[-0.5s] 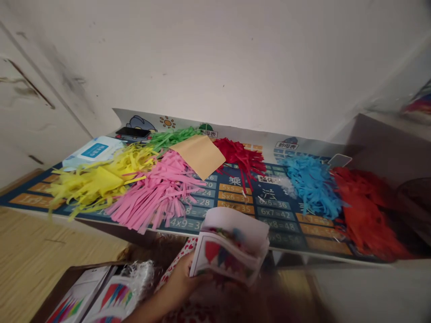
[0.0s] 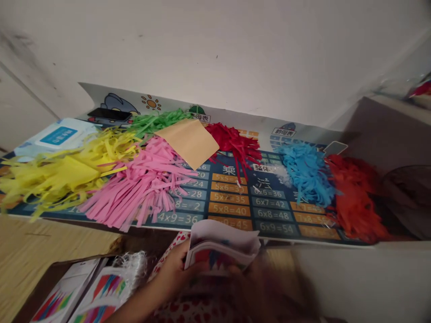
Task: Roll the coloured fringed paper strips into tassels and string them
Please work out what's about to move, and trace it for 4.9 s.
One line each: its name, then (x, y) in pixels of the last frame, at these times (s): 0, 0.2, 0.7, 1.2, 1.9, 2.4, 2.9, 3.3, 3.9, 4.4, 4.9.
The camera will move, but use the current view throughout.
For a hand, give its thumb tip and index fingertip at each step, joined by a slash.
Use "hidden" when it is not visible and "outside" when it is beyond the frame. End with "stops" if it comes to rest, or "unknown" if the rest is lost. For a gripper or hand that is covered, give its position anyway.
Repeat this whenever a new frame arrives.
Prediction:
white packet printed with tassels: (219, 256) (219, 251) (204, 246) (216, 235) (215, 256) (215, 257) (217, 254) (215, 252) (218, 247) (215, 249) (213, 249)
left hand: (207, 264)/(208, 251) (206, 260)/(203, 234) (241, 249)/(238, 249) (238, 265)/(237, 264) (196, 239)/(181, 227) (191, 245)/(190, 240) (191, 234)/(198, 230) (190, 232)/(190, 223) (198, 229)/(201, 215) (198, 223)/(205, 223) (202, 223)/(199, 226)
right hand: (231, 265)/(236, 245) (240, 257)/(244, 238) (228, 261)/(233, 237) (229, 259)/(231, 238) (238, 254)/(238, 239) (241, 255)/(244, 250) (243, 251)/(240, 240) (242, 248)/(241, 236) (243, 233)/(245, 225) (241, 231)/(235, 229) (238, 228)/(234, 228)

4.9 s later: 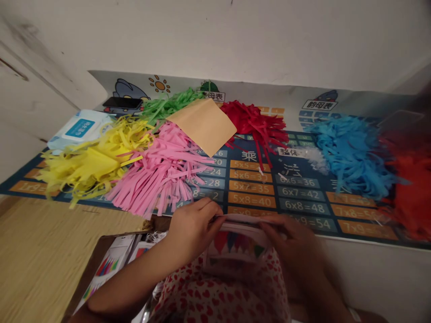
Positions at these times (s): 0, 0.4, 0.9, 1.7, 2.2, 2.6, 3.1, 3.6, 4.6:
white packet printed with tassels: (236, 244) (236, 245) (237, 250) (241, 251) (231, 252) (234, 254) (235, 253) (235, 254) (245, 257)
left hand: (222, 216)/(219, 219) (223, 214)/(226, 218) (221, 235)/(230, 227) (222, 235)/(225, 223) (228, 242)/(230, 226) (218, 258)/(225, 229) (233, 251)/(232, 234) (238, 244)/(229, 239) (271, 252)/(274, 238)
right hand: (265, 223)/(259, 221) (262, 222)/(257, 220) (269, 242)/(257, 236) (264, 240)/(262, 230) (249, 244)/(241, 239) (243, 243)/(236, 235) (248, 244)/(241, 238) (249, 244)/(242, 240) (255, 255)/(255, 253)

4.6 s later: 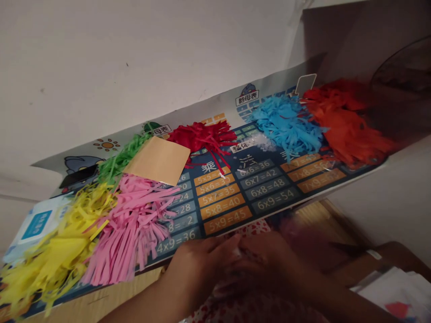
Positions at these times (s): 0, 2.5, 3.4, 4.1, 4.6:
white packet printed with tassels: (232, 267) hidden (105, 300) stops
tan backing sheet: (158, 161) (138, 148) (164, 196) (179, 210) (168, 208)
right hand: (231, 263)/(236, 260) (128, 122)/(145, 125) (161, 171)/(164, 152) (145, 194)/(145, 199) (164, 217)/(146, 221)

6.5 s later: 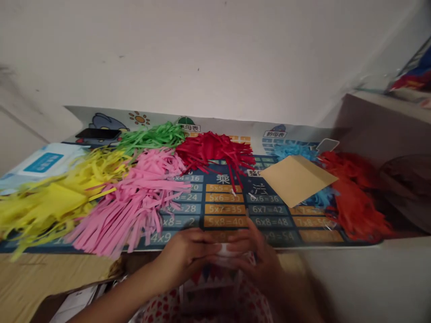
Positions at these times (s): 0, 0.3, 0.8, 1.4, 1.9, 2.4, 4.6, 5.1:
white packet printed with tassels: (219, 269) (225, 304) outside hidden hidden hidden outside outside
left hand: (217, 256)/(228, 250) (218, 276)/(227, 272) (261, 300)/(265, 291) (272, 300)/(278, 286) (278, 311)/(285, 298) (272, 315)/(283, 304) outside (149, 298)/(145, 294)
right hand: (238, 259)/(249, 217) (247, 268)/(261, 229) (286, 292)/(318, 265) outside/(287, 316) (299, 312)/(289, 303) (295, 302)/(290, 301) unknown

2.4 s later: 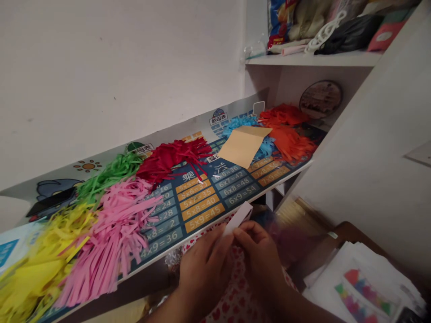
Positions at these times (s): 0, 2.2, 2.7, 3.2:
white packet printed with tassels: (233, 226) outside outside outside
left hand: (225, 246)/(231, 235) outside (179, 315)/(174, 315) outside

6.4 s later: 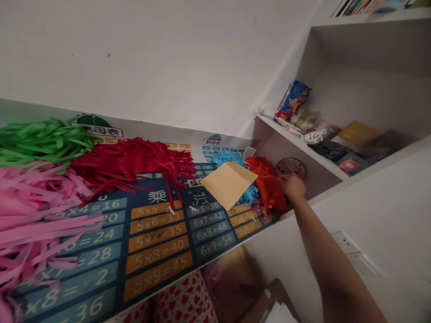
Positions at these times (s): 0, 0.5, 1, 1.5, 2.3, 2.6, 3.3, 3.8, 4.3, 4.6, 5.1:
orange fringed paper strip: (272, 187) (278, 171) (260, 119) (144, 270) hidden (99, 281) (162, 253) (160, 246) (160, 242) (164, 236) (164, 233)
right hand: (276, 180)/(277, 180) (293, 146)/(296, 145) (218, 135)/(222, 138) (159, 209)/(155, 216) unknown

